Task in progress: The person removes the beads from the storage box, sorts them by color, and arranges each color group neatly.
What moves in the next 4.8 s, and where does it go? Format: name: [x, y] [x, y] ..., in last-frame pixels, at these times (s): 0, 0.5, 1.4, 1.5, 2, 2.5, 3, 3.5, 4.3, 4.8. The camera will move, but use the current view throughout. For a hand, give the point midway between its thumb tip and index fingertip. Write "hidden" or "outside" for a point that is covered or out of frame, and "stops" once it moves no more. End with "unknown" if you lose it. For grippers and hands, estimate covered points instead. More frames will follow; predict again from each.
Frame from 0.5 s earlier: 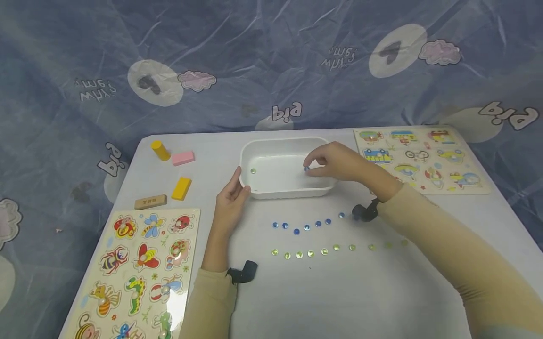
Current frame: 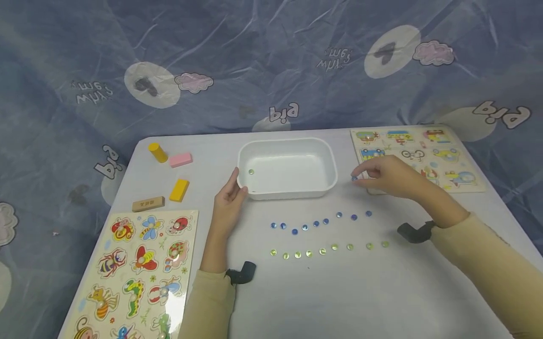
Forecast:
blue bead: [354, 178] [383, 203] [387, 213] stops
right hand: [359, 182] [389, 206] [392, 216] [392, 216] [366, 184] [319, 180] [305, 189] [285, 189] [259, 191] [263, 186]

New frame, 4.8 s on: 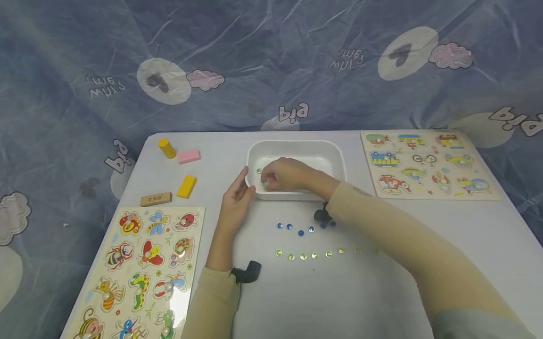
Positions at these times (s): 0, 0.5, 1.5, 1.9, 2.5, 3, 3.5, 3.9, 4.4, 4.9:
green bead: [266, 184] [315, 173] [425, 241] [425, 244] [424, 245] [424, 245] [424, 245] [424, 245] [424, 245] hidden
right hand: [271, 186] [321, 176] [431, 242] [429, 245] [395, 201] [322, 181] [294, 187] [274, 177] [263, 179] [268, 177]

